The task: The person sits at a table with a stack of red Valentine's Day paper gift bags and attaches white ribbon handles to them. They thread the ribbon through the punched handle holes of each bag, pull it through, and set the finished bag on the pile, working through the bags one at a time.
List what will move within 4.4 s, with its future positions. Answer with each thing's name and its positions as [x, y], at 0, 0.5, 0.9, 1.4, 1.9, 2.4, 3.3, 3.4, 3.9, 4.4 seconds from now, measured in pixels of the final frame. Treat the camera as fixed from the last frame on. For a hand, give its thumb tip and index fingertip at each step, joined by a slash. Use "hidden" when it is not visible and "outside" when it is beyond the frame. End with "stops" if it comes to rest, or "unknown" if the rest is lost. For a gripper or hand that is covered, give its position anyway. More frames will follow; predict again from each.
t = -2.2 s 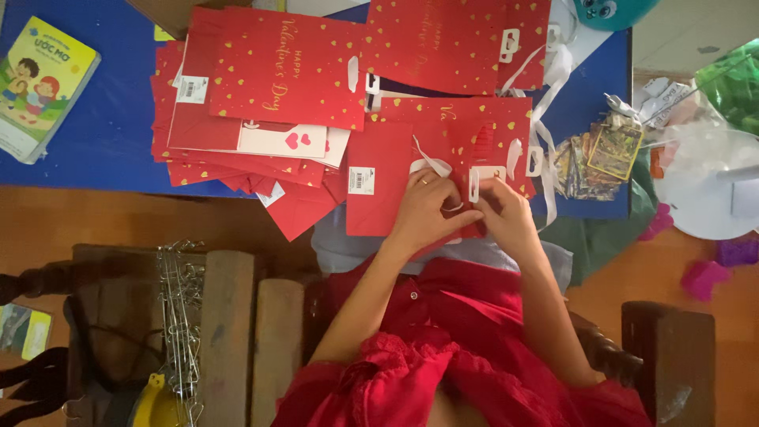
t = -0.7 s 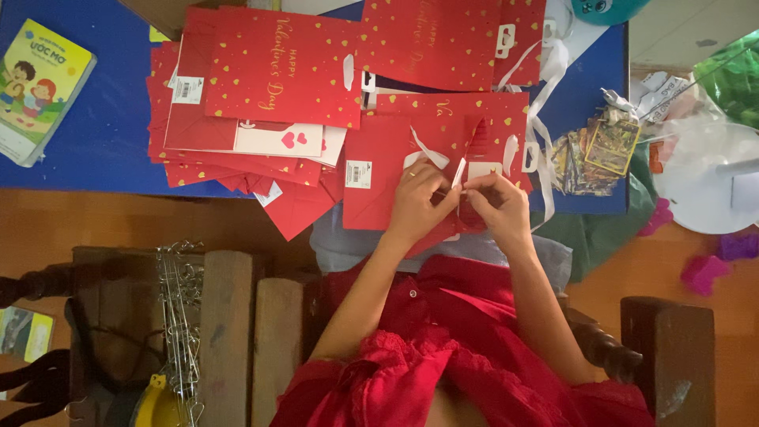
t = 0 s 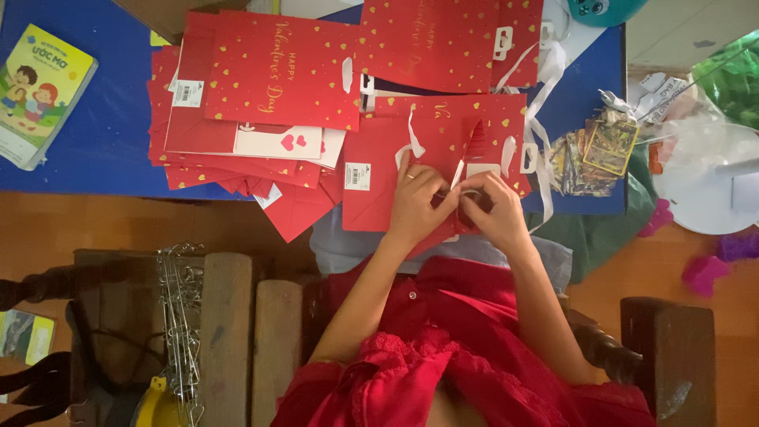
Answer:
white ribbon handle: [415, 147] [413, 147] [406, 152] [399, 147] [390, 157] [392, 159] [394, 160] [394, 160] [466, 185] [466, 188]
right hand: [465, 199]/[463, 187] [468, 194]/[468, 187] [469, 195]/[467, 186] [473, 189]/[472, 186] [464, 198]/[463, 186] [468, 191]/[474, 174] [471, 185]/[471, 183] [472, 186]/[472, 183] [465, 195]/[469, 179] [466, 193]/[465, 185]

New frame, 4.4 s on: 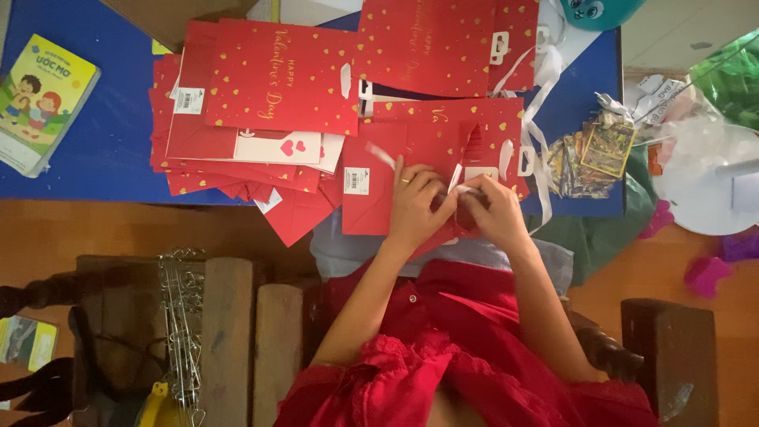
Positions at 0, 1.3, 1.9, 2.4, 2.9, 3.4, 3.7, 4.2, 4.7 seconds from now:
white ribbon handle: [465, 190] [476, 201] stops

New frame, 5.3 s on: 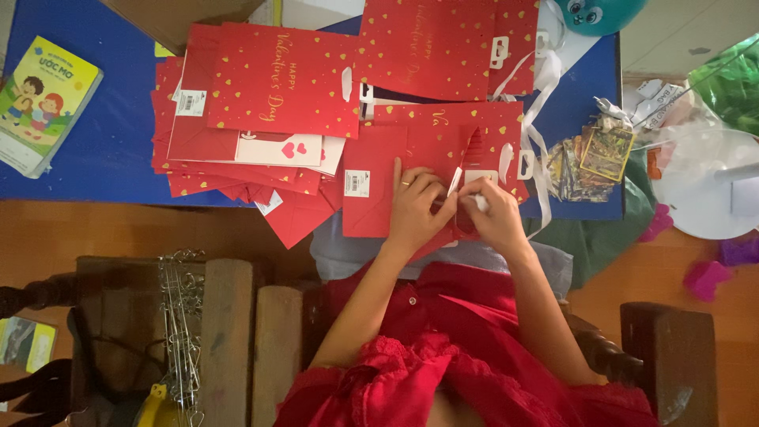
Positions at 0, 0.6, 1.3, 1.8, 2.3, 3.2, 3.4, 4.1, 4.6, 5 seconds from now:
right hand: [464, 198]/[465, 193] [461, 204]/[460, 195] [466, 199]/[463, 193] [464, 200]/[460, 193] [467, 201]/[460, 195] [468, 199]/[458, 193] [476, 206]/[457, 194] [480, 202]/[459, 195] [469, 201]/[467, 195] [467, 203]/[467, 193]

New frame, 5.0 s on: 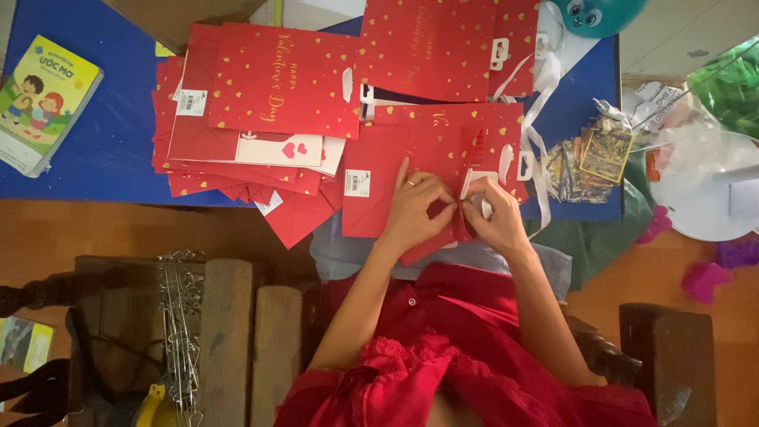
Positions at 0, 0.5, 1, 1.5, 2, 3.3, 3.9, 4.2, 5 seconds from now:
red Valentine's paper gift bag: [410, 183] [410, 183] [410, 181] [411, 184] [415, 181] [412, 171] [404, 182] [398, 186] [394, 190]
white ribbon handle: [486, 208] [485, 206] [538, 191] [537, 161] [536, 149] stops
white ribbon handle: hidden hidden hidden hidden hidden hidden [443, 218] [439, 209] [426, 218]
left hand: [452, 206]/[445, 204] [465, 214]/[447, 202] [445, 196]/[435, 195] [431, 190]/[432, 183] [456, 206]/[448, 193] [469, 188]/[459, 186] [445, 194]/[438, 194] [435, 199]/[431, 202] [426, 186]/[426, 188]
right hand: [467, 204]/[467, 194] [467, 204]/[468, 193] [513, 171]/[511, 173] [527, 169]/[540, 128] [494, 182]/[482, 177] [495, 189]/[480, 176] [468, 207]/[476, 217] [473, 210]/[469, 194] [455, 203]/[453, 200]

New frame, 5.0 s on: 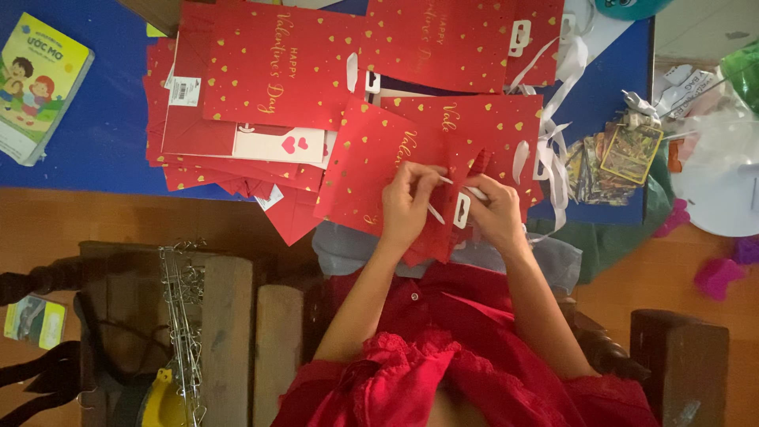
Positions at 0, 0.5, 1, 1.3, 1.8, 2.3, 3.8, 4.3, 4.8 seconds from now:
white ribbon handle: [432, 206] [432, 201] [439, 184] [432, 190] [431, 184] [429, 182] [425, 183] [414, 183] [418, 191]
left hand: [432, 173]/[432, 176] [449, 182]/[445, 181] [451, 186]/[448, 172] [443, 174]/[440, 175] [453, 178]/[448, 177] [452, 176]/[446, 175] [448, 172]/[442, 171] [436, 170]/[433, 166] [440, 174]/[435, 174]

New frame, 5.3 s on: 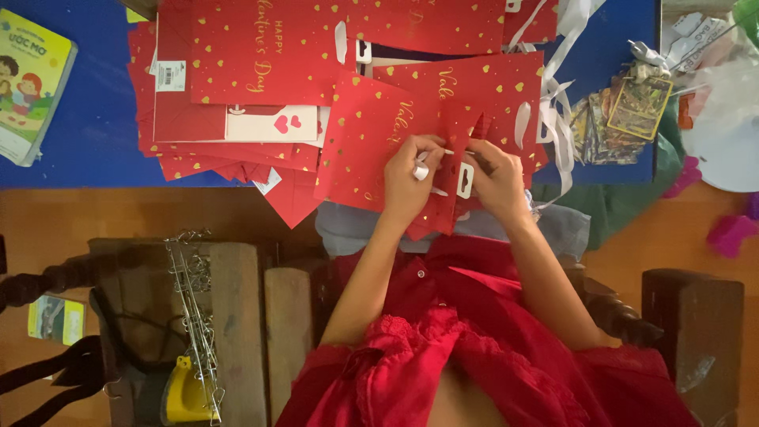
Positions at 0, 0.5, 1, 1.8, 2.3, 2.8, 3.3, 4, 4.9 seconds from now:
white ribbon handle: [420, 171] [416, 176] [421, 174] [416, 179] [392, 169] [386, 164] [364, 174] [367, 175] [373, 175]
left hand: [440, 151]/[436, 149] [434, 149]/[431, 153] [448, 156]/[445, 149] [444, 160]/[440, 153] [420, 146]/[422, 141] [406, 143]/[406, 142] [465, 214]/[446, 190] [441, 170]/[436, 169] [441, 162]/[436, 160]
right hand: [463, 157]/[461, 147] [462, 159]/[462, 155] [462, 160]/[461, 156] [461, 162]/[460, 159] [457, 153]/[456, 148] [451, 158]/[453, 158] [457, 151]/[457, 136] [446, 182]/[452, 164] [468, 158]/[469, 154]

